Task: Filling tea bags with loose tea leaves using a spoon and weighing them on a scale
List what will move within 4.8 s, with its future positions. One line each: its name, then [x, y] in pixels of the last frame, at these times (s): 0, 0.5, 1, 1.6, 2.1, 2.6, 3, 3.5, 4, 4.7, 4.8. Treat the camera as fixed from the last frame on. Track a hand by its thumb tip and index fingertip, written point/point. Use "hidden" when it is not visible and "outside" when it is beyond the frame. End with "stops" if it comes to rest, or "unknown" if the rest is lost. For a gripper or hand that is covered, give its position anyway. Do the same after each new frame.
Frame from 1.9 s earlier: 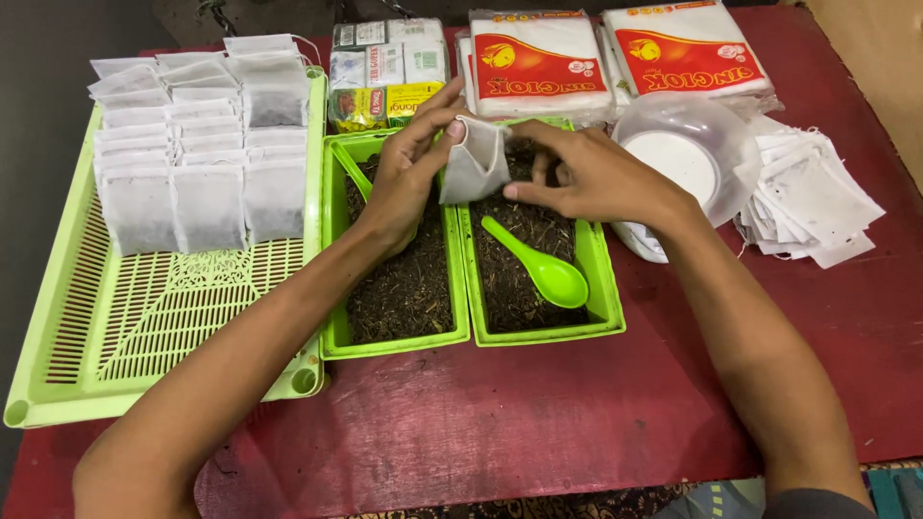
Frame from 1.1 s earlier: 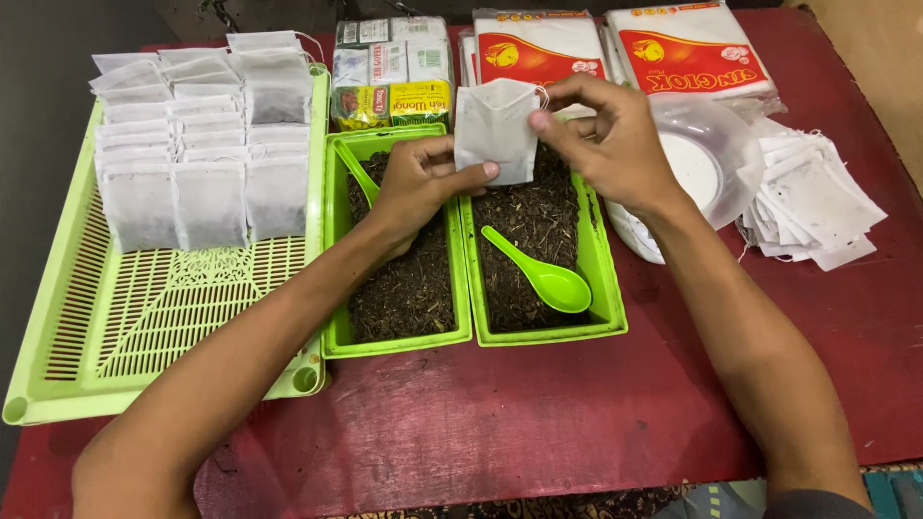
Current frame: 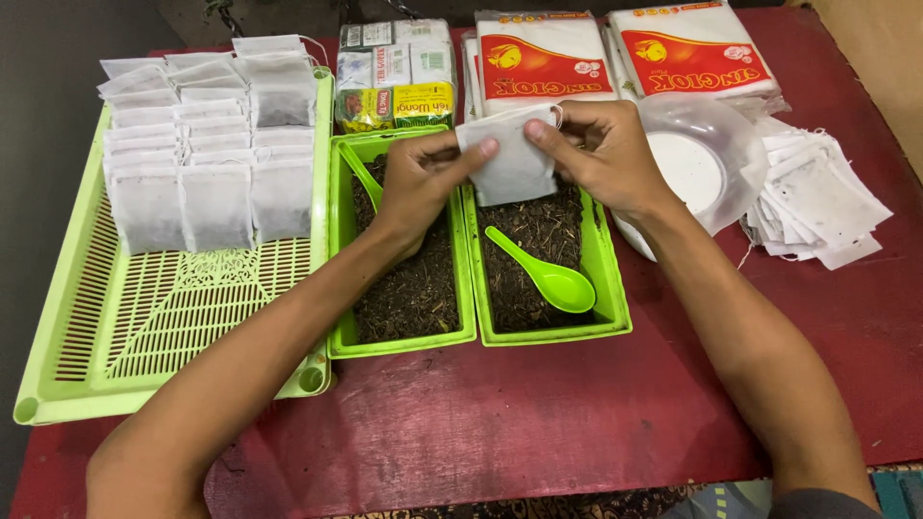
white drawstring tea bag with tea leaves: [511, 154] [519, 131] [516, 128] [564, 137] [698, 131] [703, 149] [696, 151] [695, 148] [695, 143] [698, 149] [706, 154]
left hand: [499, 147]/[494, 129] [506, 176]/[505, 153] [496, 156]/[490, 165] [560, 165]/[548, 156] [678, 140]/[676, 129] [683, 149]/[655, 155] [663, 149]/[653, 150] [656, 157]/[654, 154] [654, 159]/[652, 152] [670, 165]/[661, 152] [670, 163]/[663, 151]
right hand: [531, 128]/[532, 147] [529, 154]/[538, 141] [535, 153]/[607, 166] [585, 149]/[596, 159] [712, 134]/[716, 145] [717, 157]/[737, 186] [718, 154]/[736, 177] [713, 151]/[725, 171] [718, 144]/[728, 166] [708, 166]/[726, 180] [701, 173]/[726, 188]

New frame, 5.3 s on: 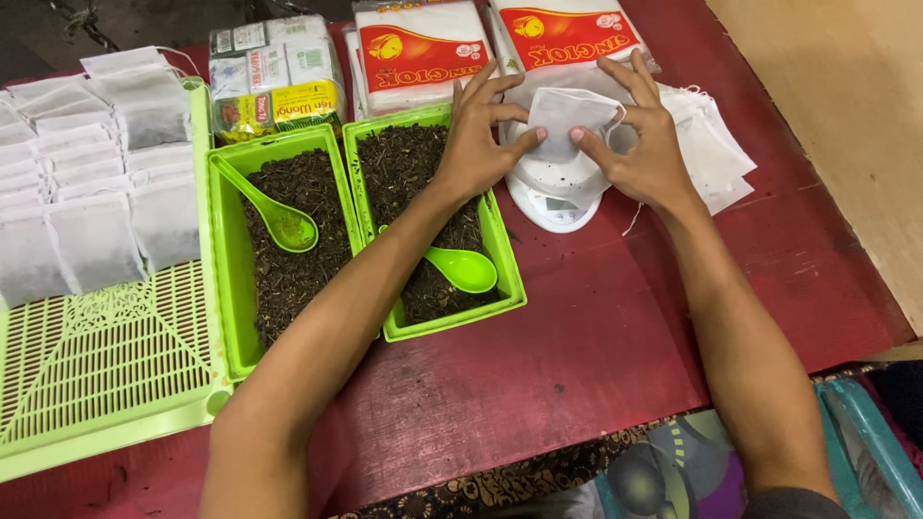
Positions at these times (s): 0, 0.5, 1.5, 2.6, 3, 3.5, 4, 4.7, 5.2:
white drawstring tea bag with tea leaves: [568, 125] [566, 122] [565, 177] [574, 177] [580, 137] [573, 113] [566, 118] [562, 127] [562, 125]
left hand: [546, 134]/[539, 127] [534, 139]/[534, 128] [519, 144]/[539, 128] [549, 196]/[563, 163] [549, 148]/[547, 139] [547, 135]/[538, 135] [545, 131]/[537, 136] [539, 140]/[534, 145] [533, 129]/[531, 138]
right hand: [572, 130]/[591, 147] [593, 125]/[604, 121] [615, 143]/[595, 129] [607, 200]/[591, 164] [593, 141]/[594, 130] [589, 122]/[596, 126] [590, 130]/[592, 131] [593, 137]/[592, 139] [596, 130]/[594, 117]

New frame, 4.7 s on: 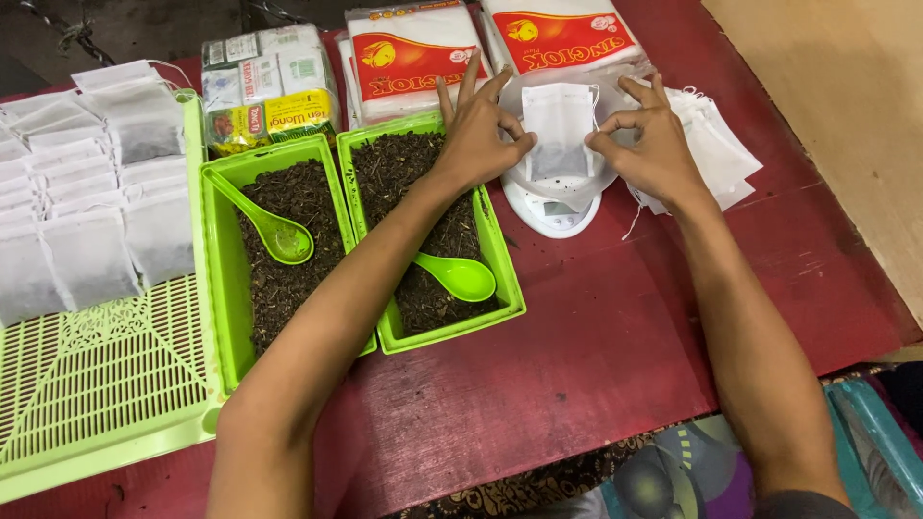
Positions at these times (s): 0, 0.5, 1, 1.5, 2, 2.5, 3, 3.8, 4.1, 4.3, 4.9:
left hand: [535, 144]/[530, 149] [528, 134]/[527, 142] [518, 114]/[519, 110] [509, 118]/[522, 110] [508, 121]/[524, 112] [502, 120]/[526, 111] [493, 115]/[515, 108] [493, 122]/[510, 110] [493, 125]/[510, 113] stops
right hand: [589, 140]/[588, 142] [592, 133]/[590, 120] [640, 97]/[640, 79] [590, 125]/[613, 76] [634, 155]/[622, 97] [578, 237]/[642, 83] [550, 239]/[622, 99] [556, 204]/[609, 100] [555, 204]/[601, 98] [557, 203]/[594, 103] [557, 201]/[593, 104]

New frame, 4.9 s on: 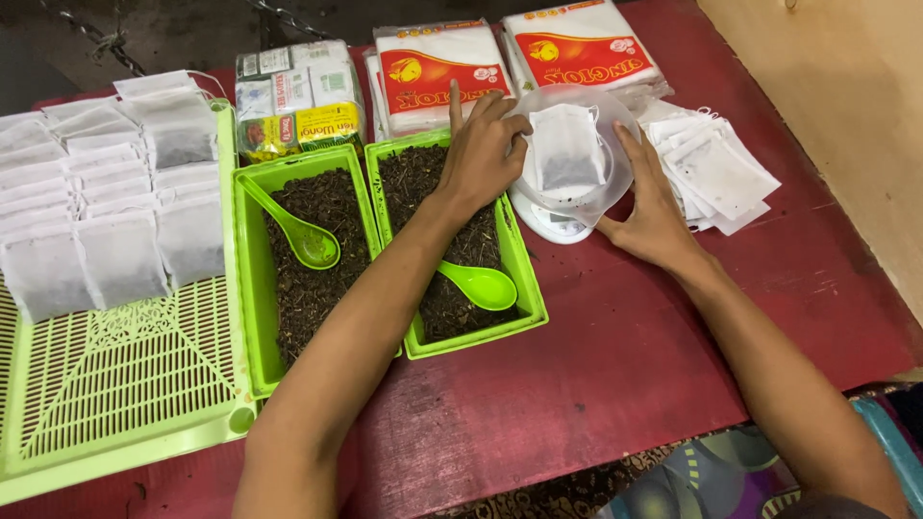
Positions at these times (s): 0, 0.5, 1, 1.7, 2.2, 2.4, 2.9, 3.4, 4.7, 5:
left hand: [520, 140]/[532, 136] [521, 140]/[531, 137] [520, 141]/[531, 138] [521, 141]/[533, 137] [521, 143]/[531, 139] [521, 141]/[532, 139] [523, 143]/[529, 141] [515, 137]/[533, 116] [512, 135]/[530, 129] [512, 134]/[530, 128]
right hand: [578, 215]/[616, 124] [579, 216]/[642, 110] [576, 218]/[642, 114] [572, 223]/[663, 108] [573, 224]/[661, 109] [572, 222]/[664, 108] [576, 233]/[658, 100] [561, 245]/[666, 118] stops

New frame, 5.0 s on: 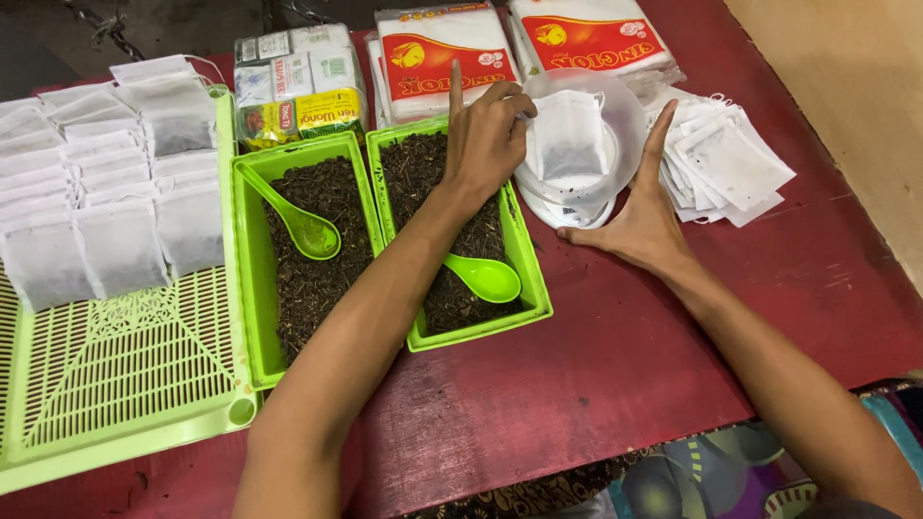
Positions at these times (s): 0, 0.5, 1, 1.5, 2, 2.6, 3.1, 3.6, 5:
left hand: [517, 121]/[535, 115] [526, 119]/[540, 111] [532, 123]/[544, 109] [531, 121]/[544, 109] [537, 112]/[544, 102] [515, 116]/[528, 111] [518, 115]/[532, 109] [523, 114]/[537, 109] [522, 115]/[536, 94]
right hand: [561, 231]/[678, 106] [556, 230]/[672, 107] [560, 252]/[629, 112] [613, 166]/[625, 123] [635, 152]/[634, 112] [620, 174]/[633, 114] [644, 167]/[646, 106] [651, 158]/[652, 104] [638, 162]/[641, 118]

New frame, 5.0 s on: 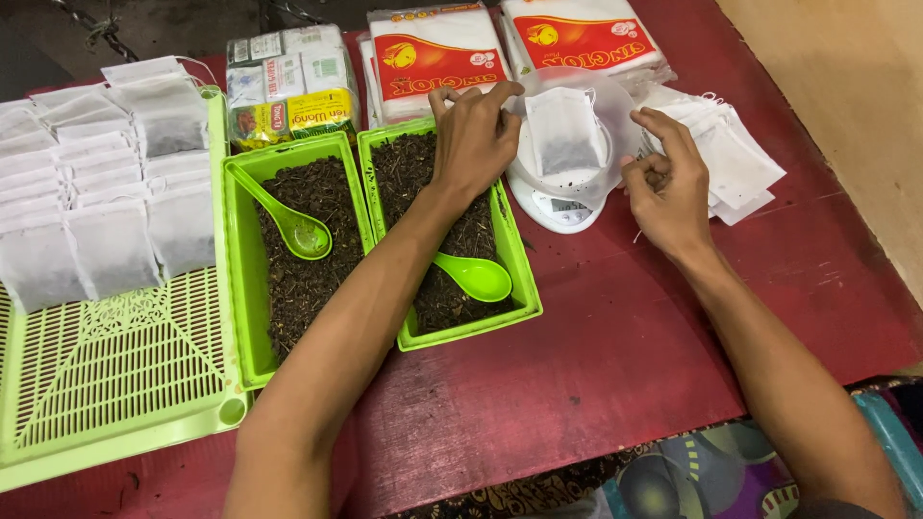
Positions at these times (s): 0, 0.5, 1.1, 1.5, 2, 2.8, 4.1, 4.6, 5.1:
right hand: [627, 161]/[630, 117] [627, 155]/[629, 120] [635, 182]/[627, 125] [580, 218]/[606, 115] [594, 211]/[601, 120] [620, 201]/[609, 120] [634, 188]/[608, 130] [625, 173]/[610, 129] [622, 171]/[610, 129]

